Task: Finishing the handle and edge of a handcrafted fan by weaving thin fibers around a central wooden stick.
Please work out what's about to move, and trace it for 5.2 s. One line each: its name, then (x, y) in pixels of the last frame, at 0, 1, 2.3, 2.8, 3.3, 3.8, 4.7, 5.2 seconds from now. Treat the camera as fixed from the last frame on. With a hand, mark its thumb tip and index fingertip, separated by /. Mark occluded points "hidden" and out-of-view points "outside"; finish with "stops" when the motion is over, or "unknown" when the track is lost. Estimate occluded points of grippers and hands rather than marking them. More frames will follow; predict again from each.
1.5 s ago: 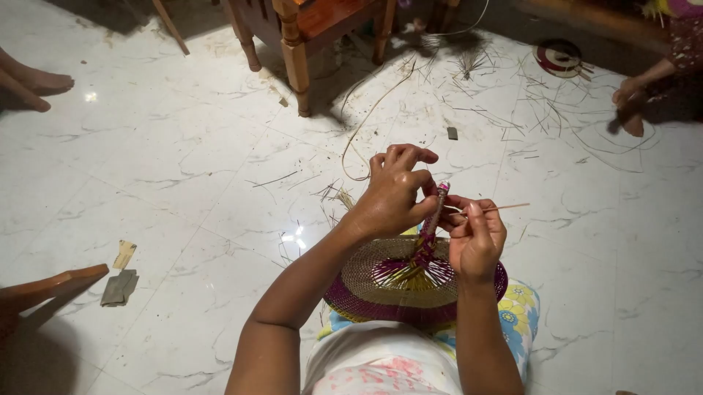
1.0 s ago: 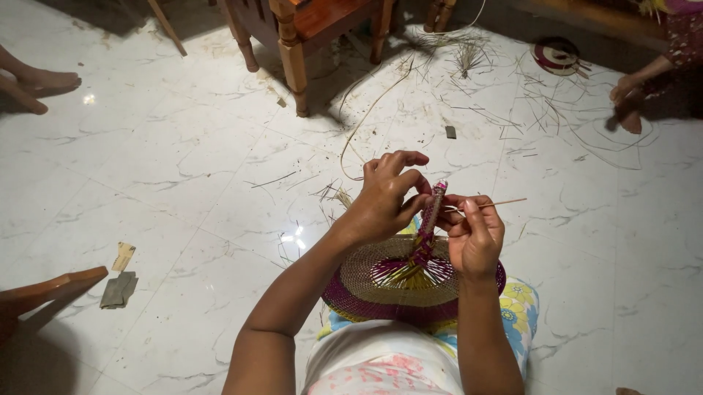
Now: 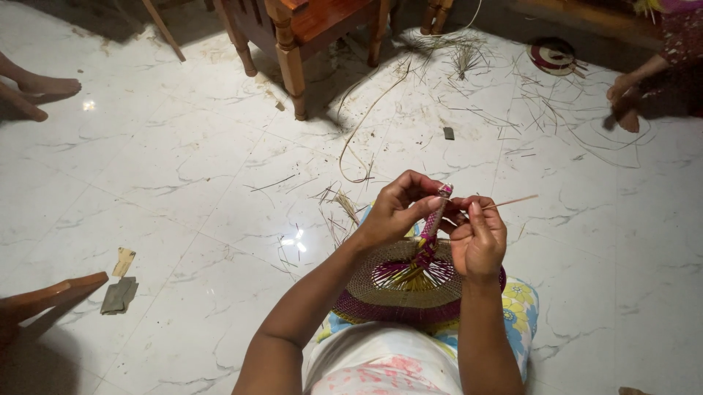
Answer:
purple, tan and yellow woven fan: (415, 275) (420, 278) (436, 276) (437, 280) (434, 268) (429, 265) (427, 268) (422, 275)
thin wooden stick: (497, 205) (499, 205) (520, 223) (523, 226) (506, 199) (496, 188) (490, 183) (485, 194)
left hand: (439, 205)/(437, 193) (443, 209)/(445, 182) (476, 198)/(459, 184) (449, 193)/(465, 194) (439, 166)/(451, 173) (435, 159)/(446, 168) (436, 168)/(447, 177) (431, 201)/(445, 181)
right hand: (477, 204)/(468, 204) (476, 196)/(475, 200) (508, 213)/(514, 207) (497, 208)/(506, 210) (478, 181)/(489, 186) (470, 174)/(482, 178) (462, 176)/(477, 179) (468, 194)/(478, 191)

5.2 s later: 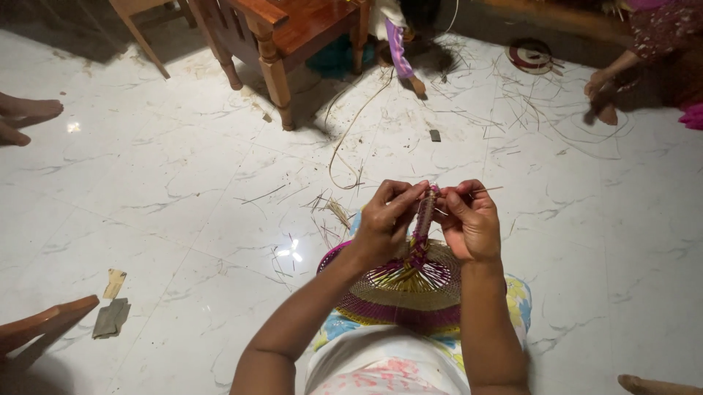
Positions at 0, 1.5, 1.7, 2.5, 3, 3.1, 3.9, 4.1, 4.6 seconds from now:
thin wooden stick: (467, 193) (459, 205) (459, 205) (465, 203) (459, 203) (459, 203) (468, 200) (467, 206) (460, 198)
left hand: (415, 204)/(426, 183) (409, 216)/(406, 218) (408, 215)/(406, 216) (423, 230)/(408, 222) (412, 222)/(408, 221) (412, 221)/(408, 220) (404, 233)/(400, 230) (426, 225)/(403, 196) (402, 183)/(407, 178)
right hand: (450, 194)/(461, 191) (442, 207)/(449, 204) (442, 206)/(450, 204) (451, 209)/(451, 202) (445, 210)/(441, 204) (444, 210)/(440, 203) (447, 203)/(450, 200) (445, 207)/(450, 204) (436, 188)/(443, 192)

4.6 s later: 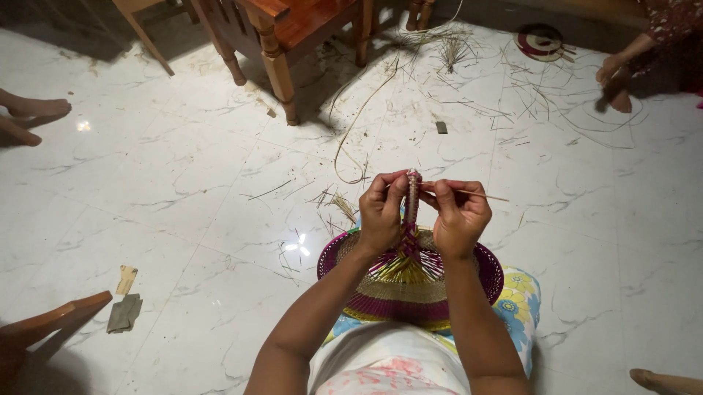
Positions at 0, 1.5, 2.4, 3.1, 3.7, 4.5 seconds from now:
left hand: (403, 177)/(409, 172) (415, 192)/(413, 173) (422, 206)/(426, 200) (421, 204)/(412, 204) (407, 202)/(402, 203) (409, 199)/(403, 200)

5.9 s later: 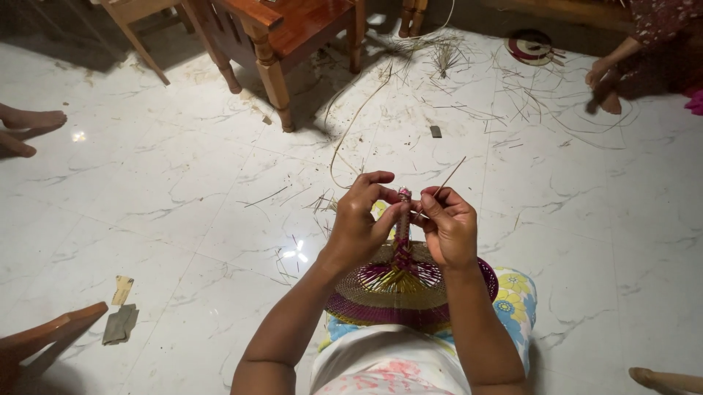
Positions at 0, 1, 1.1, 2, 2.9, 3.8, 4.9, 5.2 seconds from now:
purple, tan and yellow woven fan: (403, 276) (410, 267) (413, 267) (460, 275) (460, 273) (451, 274) (441, 277) (439, 278)
thin wooden stick: (442, 187) (449, 180) (453, 181) (548, 211) (556, 215) (527, 206) (513, 209) (512, 208)
left hand: (406, 206)/(396, 205) (413, 204)/(405, 181) (438, 213)/(418, 172) (498, 171)/(508, 184) (513, 213)/(511, 188) (500, 205)/(491, 198) (475, 214)/(484, 208) (454, 194)/(463, 194)
right hand: (425, 196)/(424, 194) (434, 183)/(435, 182) (442, 181)/(442, 181) (537, 201)/(543, 204) (535, 199)/(543, 205) (515, 200)/(520, 200) (500, 202)/(504, 202) (495, 199)/(501, 202)

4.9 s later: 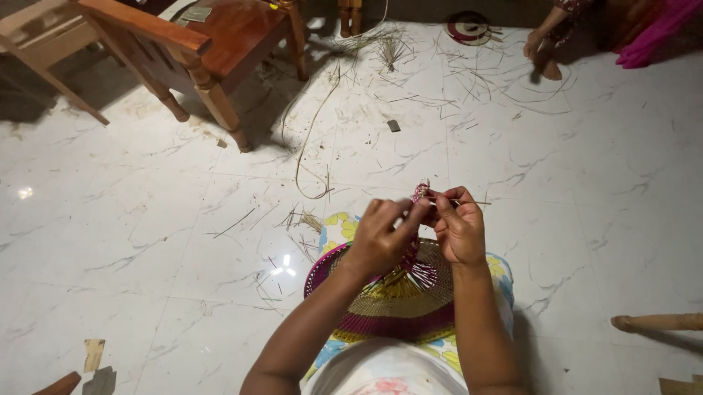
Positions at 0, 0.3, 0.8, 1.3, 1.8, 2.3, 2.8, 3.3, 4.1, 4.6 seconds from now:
thin wooden stick: (456, 201) (453, 201) (450, 198) (445, 198) (442, 197) stops
left hand: (417, 215)/(423, 208) (396, 198)/(404, 197) (397, 201)/(403, 198) (400, 208)/(401, 201) (385, 197)/(390, 194) (396, 200)/(395, 192) (399, 198)/(394, 191) (398, 197)/(392, 190) stops
right hand: (442, 196)/(447, 195) (436, 195)/(442, 197) (435, 194)/(440, 195) (433, 192)/(438, 194) (428, 191)/(433, 192) (425, 191)/(430, 191) (422, 191)/(429, 193) (430, 189)/(434, 190) (431, 190)/(434, 190) (423, 191)/(428, 190)

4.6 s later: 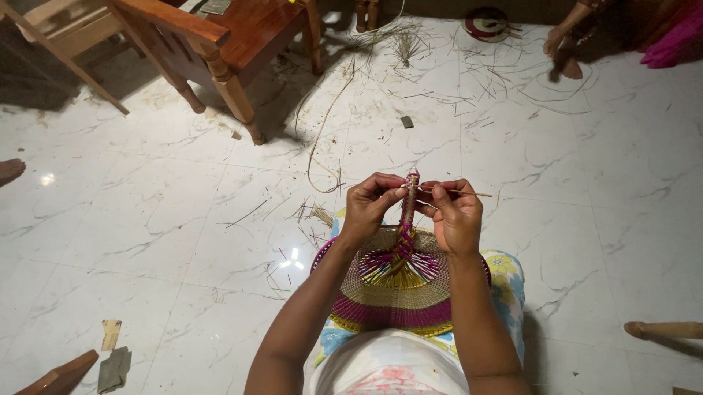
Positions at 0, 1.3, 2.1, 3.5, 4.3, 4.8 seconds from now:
purple, tan and yellow woven fan: (399, 271) (437, 284) (455, 274) (446, 282) stops
thin wooden stick: (453, 191) (549, 209) (512, 192) (501, 197) stops
left hand: (409, 191)/(404, 184) (470, 220)/(474, 213) (467, 223)/(461, 207) (445, 200)/(448, 195) stops
right hand: (439, 186)/(444, 185) (511, 215)/(519, 214) (488, 190)/(497, 192) (480, 193)/(488, 195) (477, 191)/(484, 193) (486, 193)/(492, 194)

